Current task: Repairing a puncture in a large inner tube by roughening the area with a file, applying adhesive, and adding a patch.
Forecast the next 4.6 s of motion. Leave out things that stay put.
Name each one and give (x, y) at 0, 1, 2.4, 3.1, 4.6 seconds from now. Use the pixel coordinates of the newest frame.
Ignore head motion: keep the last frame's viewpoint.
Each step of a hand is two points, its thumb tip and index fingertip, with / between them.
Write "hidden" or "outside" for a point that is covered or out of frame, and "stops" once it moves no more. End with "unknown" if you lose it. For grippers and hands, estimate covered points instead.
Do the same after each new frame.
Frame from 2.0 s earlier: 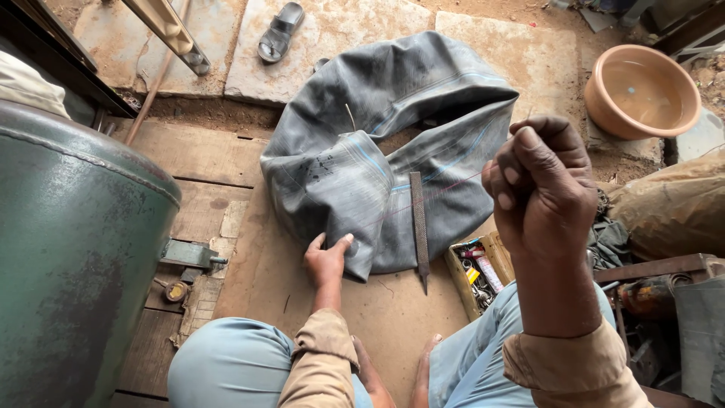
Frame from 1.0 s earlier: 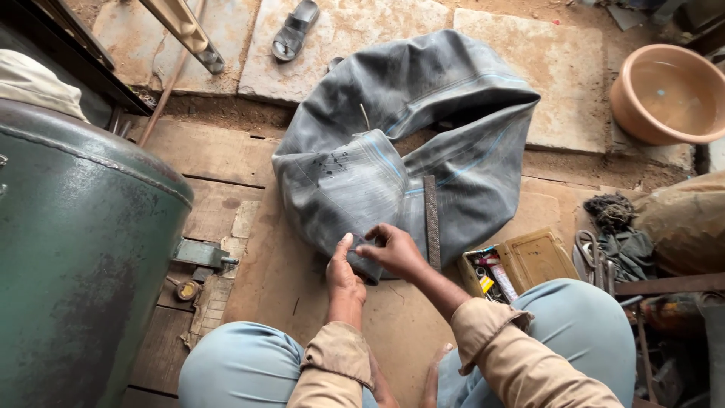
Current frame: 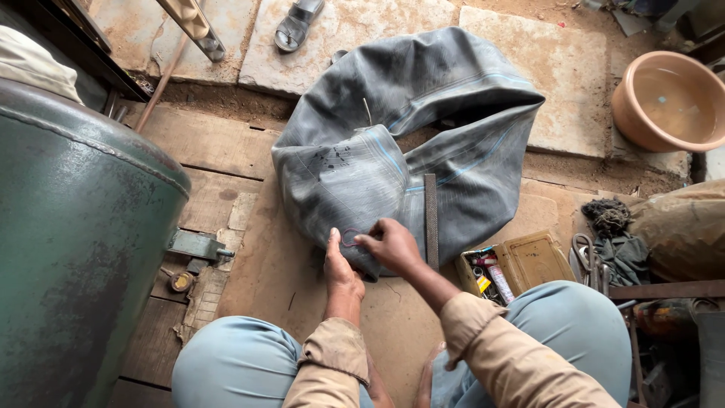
sewing needle with red thread: (357, 240) (372, 240) (355, 221) (415, 185) (456, 219)
left hand: (331, 230)/(346, 230) (330, 229)/(346, 229) (366, 254)/(355, 248) (357, 250)/(361, 249) (343, 236)/(322, 252)
right hand: (359, 236)/(372, 234) (377, 237)/(377, 232) (350, 217)/(353, 219) (413, 190)/(408, 182) (456, 211)/(447, 203)

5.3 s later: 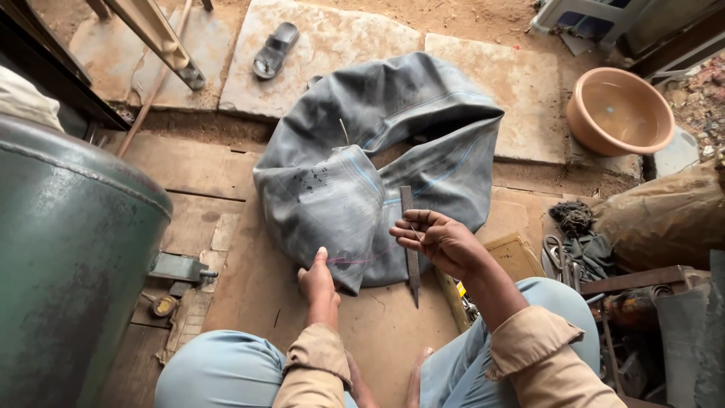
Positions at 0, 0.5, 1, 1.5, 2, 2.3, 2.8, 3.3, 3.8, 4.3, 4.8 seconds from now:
sewing needle with red thread: (417, 236) (405, 242) (417, 235) (396, 285) (394, 244) (373, 267) (365, 276) stops
left hand: (322, 248)/(306, 268) (318, 247)/(309, 260) (292, 236)/(287, 238) (307, 234)/(306, 229) (306, 234)/(309, 243) (328, 227)/(329, 240) (324, 269)/(309, 274) (343, 250)/(329, 262) stops
right hand: (424, 241)/(406, 215) (408, 241)/(399, 227) (428, 233)/(418, 216) (403, 289)/(393, 284) (398, 249)/(396, 249) (380, 260)/(378, 260) (371, 270)/(371, 271) stops

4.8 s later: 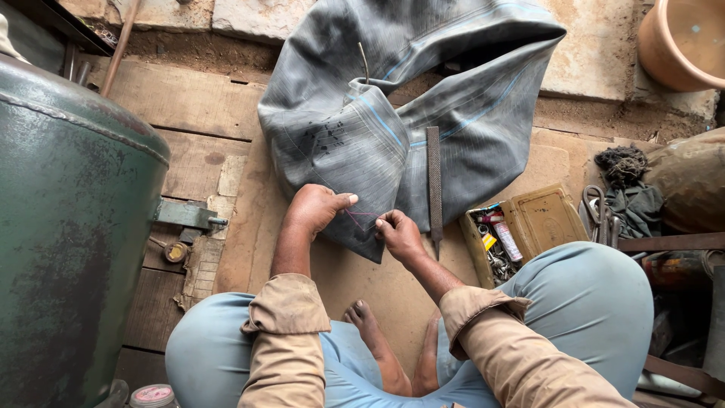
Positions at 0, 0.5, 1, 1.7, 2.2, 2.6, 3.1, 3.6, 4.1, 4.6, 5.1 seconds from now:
large grey rubber inner tube: (397, 124) (397, 124) (397, 124) (397, 124) (397, 124) (397, 124) (382, 127) stops
sewing needle with red thread: (374, 226) (371, 226) (365, 229) (360, 233) (379, 220) (364, 241) (356, 239) (363, 230) (354, 229) (356, 226) (354, 231)
left hand: (355, 199)/(340, 213) (360, 198)/(345, 212) (364, 199)/(349, 213) (349, 198)/(335, 211) (311, 183)/(299, 198) (324, 179)/(314, 190) (330, 182)/(321, 190) stops
right hand: (376, 221)/(378, 225) (373, 221)/(374, 225) (367, 223)/(369, 226) (364, 228)/(364, 231) (381, 217)/(384, 214) (365, 242)/(371, 239) (352, 241)/(361, 243) (366, 225)/(373, 229) (357, 227)/(360, 234) (361, 225)/(360, 231) (357, 229)/(361, 237)

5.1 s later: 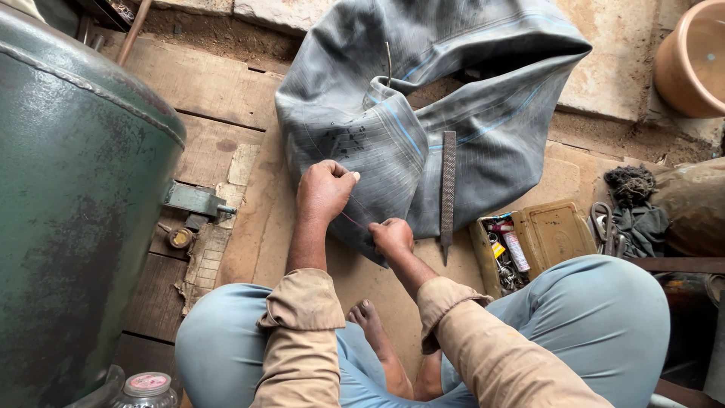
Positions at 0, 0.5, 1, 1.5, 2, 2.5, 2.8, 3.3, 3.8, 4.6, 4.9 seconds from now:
sewing needle with red thread: (370, 228) (369, 240) (369, 241) (401, 239) (446, 197) (441, 195) (440, 198) (440, 203) (452, 180) (391, 229) (386, 232)
left hand: (357, 176)/(348, 181) (356, 175)/(347, 180) (357, 175)/(348, 179) (364, 188)/(362, 186) (368, 219)/(376, 204) (363, 217)/(371, 201) (375, 225)/(380, 207) (369, 220)/(380, 202) (385, 243)/(391, 233) (354, 273)/(346, 268) (341, 252)/(333, 244)
right hand: (374, 226)/(377, 234) (367, 240)/(377, 246) (372, 243)/(378, 245) (402, 244)/(407, 244) (454, 194)/(462, 199) (443, 192)/(444, 196) (446, 196)/(443, 196) (450, 199)/(441, 194) (462, 174)/(456, 170) (395, 233)/(394, 229) (392, 236)/(391, 233)

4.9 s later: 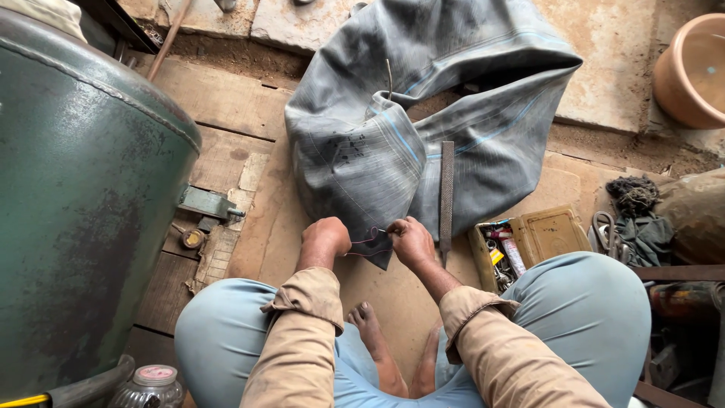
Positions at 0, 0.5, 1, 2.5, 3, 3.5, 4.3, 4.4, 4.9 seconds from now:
sewing needle with red thread: (385, 231) (375, 237) (379, 227) (543, 147) (574, 146) (595, 145) (616, 145) (622, 145) (649, 146)
left hand: (342, 247)/(335, 240) (330, 228)/(322, 217) (335, 214)/(321, 219) (334, 201)/(343, 202) (333, 199)/(339, 201) stops
right hand: (390, 235)/(390, 232) (376, 236)/(376, 230) (379, 226)/(378, 223) (556, 138)/(551, 132) (591, 139)/(587, 133) (609, 138)/(605, 131) (630, 141)/(625, 132) (632, 143)/(628, 137) (656, 150)/(653, 144)

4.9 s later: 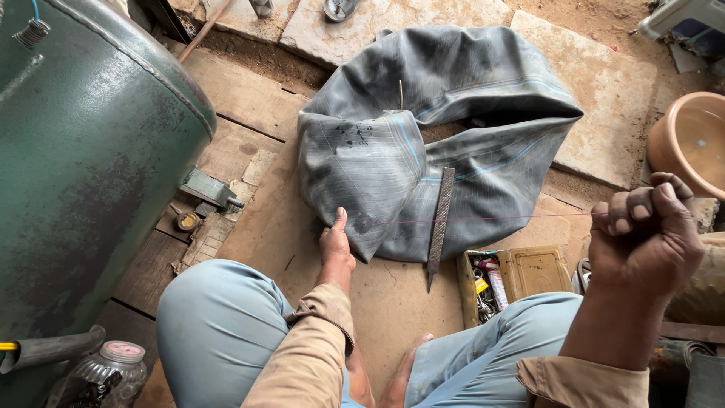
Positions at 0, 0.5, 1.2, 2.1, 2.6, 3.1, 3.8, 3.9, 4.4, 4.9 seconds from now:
sewing needle with red thread: (655, 193) (648, 188) (609, 184) (556, 188) (499, 192) (468, 199) (439, 194) stops
left hand: (341, 207)/(344, 213) (348, 213)/(337, 223) (375, 237)/(373, 238) (371, 230)/(368, 230) (340, 202)/(339, 196) (464, 203)/(470, 203) (434, 195)/(435, 194) stops
right hand: (661, 197)/(659, 191) (651, 195)/(653, 190) (621, 181)/(616, 176) (568, 185)/(561, 180) (508, 195)/(502, 192) (478, 199)/(475, 195) (447, 201)/(435, 196) (446, 202)/(433, 196) (449, 197)/(435, 198) (442, 201)/(437, 196)

